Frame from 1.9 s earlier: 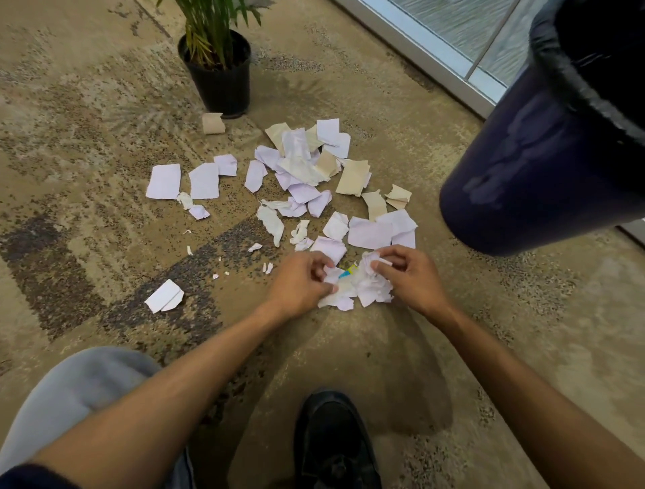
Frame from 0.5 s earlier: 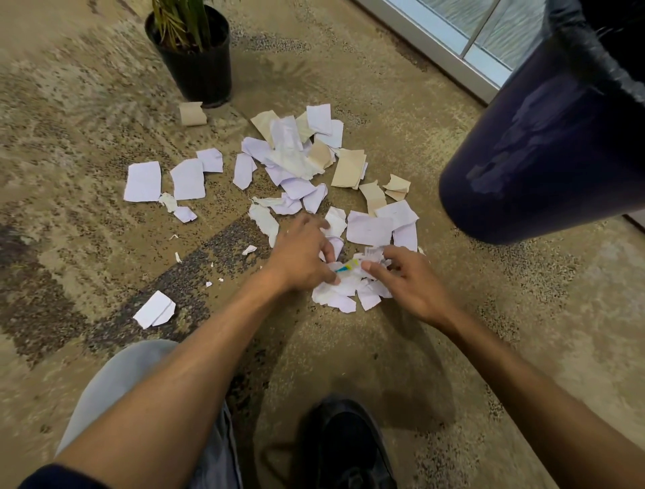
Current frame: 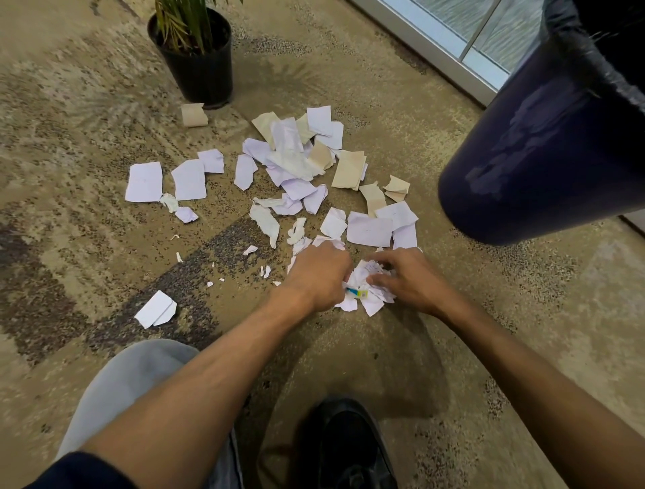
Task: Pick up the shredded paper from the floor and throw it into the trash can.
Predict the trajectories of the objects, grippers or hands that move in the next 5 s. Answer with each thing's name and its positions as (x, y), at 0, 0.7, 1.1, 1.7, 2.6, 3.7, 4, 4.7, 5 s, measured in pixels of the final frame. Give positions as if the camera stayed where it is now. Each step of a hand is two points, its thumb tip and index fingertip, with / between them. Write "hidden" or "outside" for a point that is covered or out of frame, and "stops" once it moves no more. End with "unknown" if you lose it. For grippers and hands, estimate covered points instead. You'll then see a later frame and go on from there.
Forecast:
white paper scraps with a blue-yellow bit: (347, 290) (346, 284) (327, 260) (336, 257) (324, 243) outside hidden hidden hidden
crumpled white paper scraps: (373, 282) (397, 242) (381, 289) (372, 273) (369, 238) outside hidden hidden hidden
left hand: (336, 282)/(340, 281) (336, 273)/(338, 272) (334, 269)/(326, 258) (334, 258)/(331, 254) (324, 249)/(319, 241) outside outside (321, 222)/(307, 209) (345, 218)/(326, 199)
right hand: (368, 275)/(365, 253) (388, 247)/(389, 240) (370, 296)/(378, 276) (367, 271)/(369, 264) (369, 238)/(371, 218) outside outside (419, 199)/(416, 181) (402, 217)/(403, 196)

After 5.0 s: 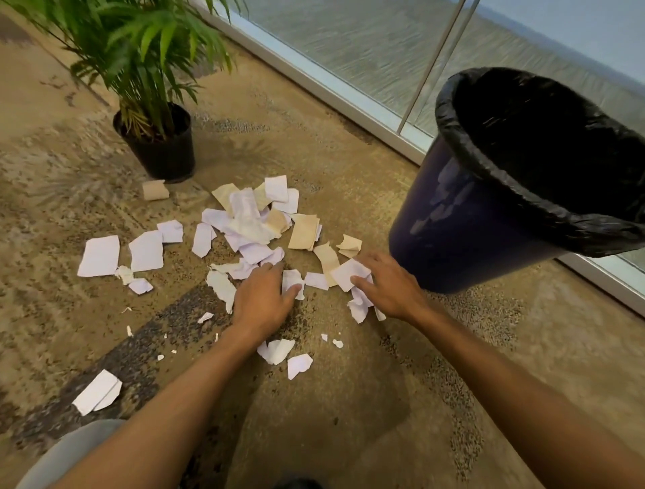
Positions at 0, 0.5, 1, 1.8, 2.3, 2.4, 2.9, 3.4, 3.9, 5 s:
small bunch of white paper scraps: (292, 282) (295, 284) (320, 302) (325, 303) (306, 288) (304, 277) (331, 286) (282, 237) (272, 251) (373, 115)
stack of white and tan paper scraps: (352, 277) (350, 288) (356, 307) (362, 293) (354, 291) (358, 277) (345, 242) (322, 207) (292, 230) (436, 89)
left hand: (299, 280)/(282, 261) (298, 271)/(291, 271) (316, 290)/(318, 288) (319, 287)/(316, 277) (302, 281)/(298, 272) (301, 270)/(295, 268) (327, 276)/(327, 273) (283, 234)/(265, 215) (265, 241)/(256, 232) (374, 126)/(352, 118)
right hand: (353, 275)/(354, 254) (353, 279)/(352, 270) (354, 309)/(359, 305) (358, 292)/(368, 272) (348, 292)/(355, 273) (350, 278)/(356, 267) (341, 249)/(345, 251) (333, 210)/(330, 200) (287, 243)/(291, 213) (453, 81)/(468, 49)

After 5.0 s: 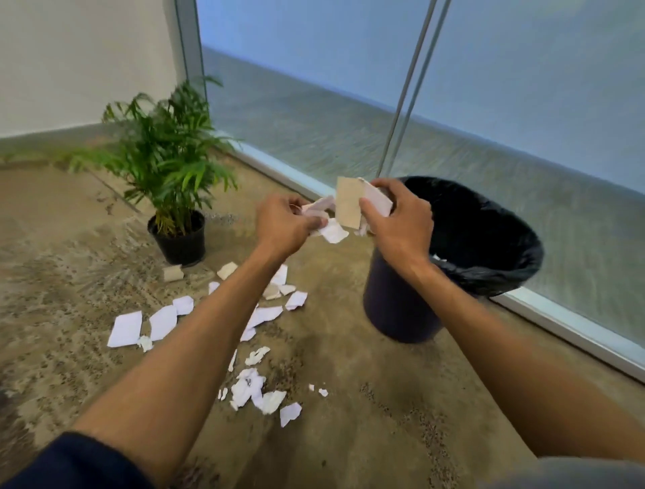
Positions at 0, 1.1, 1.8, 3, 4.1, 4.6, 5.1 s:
stack of white and tan paper scraps: (360, 202) (431, 252) hidden hidden hidden hidden hidden
long creased white paper scraps: hidden hidden (235, 285) (240, 269) (224, 291) (242, 281) (281, 293)
bunch of tan and white paper squares: hidden hidden (267, 281) (259, 287) (236, 275) (287, 260) (294, 267)
left hand: (327, 223)/(312, 220) (287, 257)/(288, 259) (244, 303)/(221, 298) (248, 268)/(246, 271) (234, 298)/(226, 287) (251, 285)/(248, 284) (286, 298)/(279, 304)
right hand: (365, 199)/(372, 182) (328, 252)/(326, 244) (271, 297)/(264, 275) (252, 286)/(255, 282) (229, 276)/(235, 273) (286, 262)/(297, 250) (294, 271)/(299, 261)

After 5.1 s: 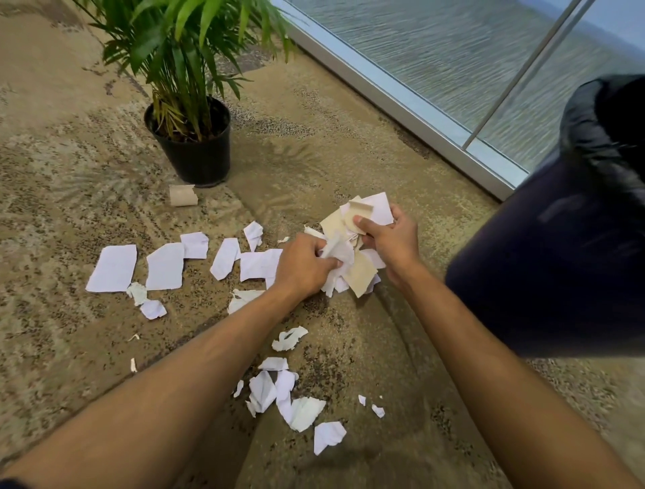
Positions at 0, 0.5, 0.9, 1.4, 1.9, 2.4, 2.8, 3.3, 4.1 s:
long creased white paper scraps: (337, 256) (346, 190) outside hidden hidden hidden hidden hidden hidden
bunch of tan and white paper squares: (359, 215) (461, 144) outside hidden hidden hidden hidden hidden hidden
flat white paper scraps: hidden hidden hidden hidden (294, 291) (284, 288) (261, 275) (239, 278) (229, 330)
tan paper piece with white scraps: (361, 273) (361, 273) (361, 273) (361, 273) (361, 273) (343, 286) (333, 282) (338, 231) (338, 239)
left hand: (340, 261)/(328, 265) (356, 194)/(342, 163) outside outside/(639, 86) (307, 256)/(302, 256) (286, 283)/(280, 265) (265, 256)/(264, 253) (236, 249)/(234, 264) (218, 322)/(224, 295)
right hand: (356, 221)/(367, 208) (457, 150)/(493, 114) unknown

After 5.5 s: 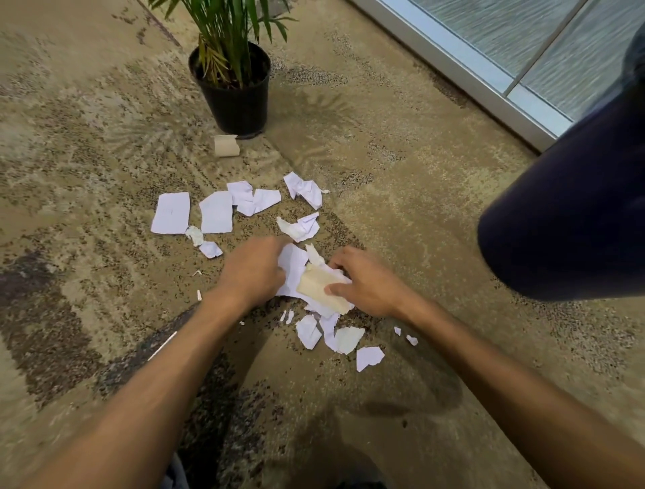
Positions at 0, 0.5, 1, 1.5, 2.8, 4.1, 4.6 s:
flat white paper scraps: (290, 270) (301, 246) (309, 246) (309, 223) hidden hidden hidden
tan paper piece with white scraps: (324, 286) (320, 200) (295, 194) (319, 176) outside hidden hidden
handful of torn white paper bits: (328, 334) (328, 334) (328, 334) (328, 334) (328, 334) (329, 322) (313, 337)
small wad of white paper bits: hidden hidden hidden hidden hidden (397, 333) (413, 342)
left hand: (278, 264)/(290, 237) (289, 240)/(289, 228) (297, 236)/(297, 232) (303, 213)/(298, 206) (495, 179)/(492, 186) (316, 329)/(322, 331) (300, 340)/(303, 324)
right hand: (322, 283)/(326, 266) (323, 204)/(320, 179) (297, 195)/(304, 186) (326, 178)/(329, 173) outside (402, 337)/(396, 331) (418, 345)/(416, 340)

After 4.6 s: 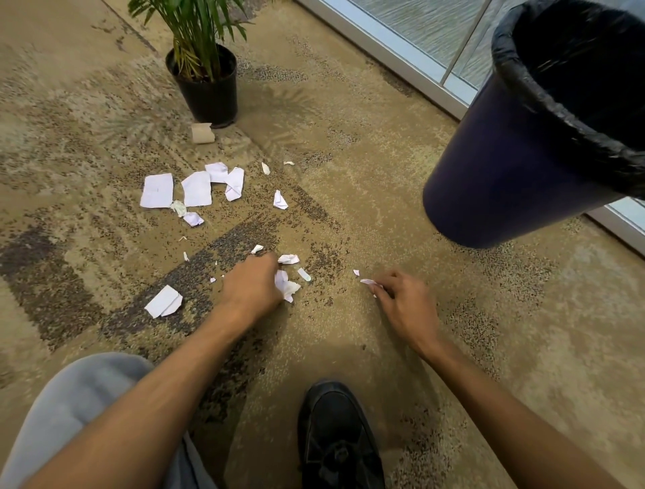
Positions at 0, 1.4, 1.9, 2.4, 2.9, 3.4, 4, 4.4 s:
handful of torn white paper bits: (285, 284) (260, 240) (264, 250) (238, 218) (198, 184) (206, 184) (161, 186) (164, 182)
small wad of white paper bits: (368, 282) (301, 255) (259, 292) (288, 199) (274, 195) (238, 191) (216, 178) (224, 189)
left hand: (273, 286)/(275, 272) (259, 245)/(263, 235) (258, 251)/(262, 240) (226, 218)/(233, 208) (188, 191)/(190, 181) (212, 188)/(197, 180) (152, 183)/(149, 192) (179, 187)/(158, 204)
right hand: (372, 283)/(371, 282) (303, 258)/(299, 252) (260, 292)/(255, 284) (287, 204)/(287, 194) (266, 191)/(266, 189) (235, 183)/(232, 182) (218, 174)/(215, 148) (230, 182)/(230, 181)

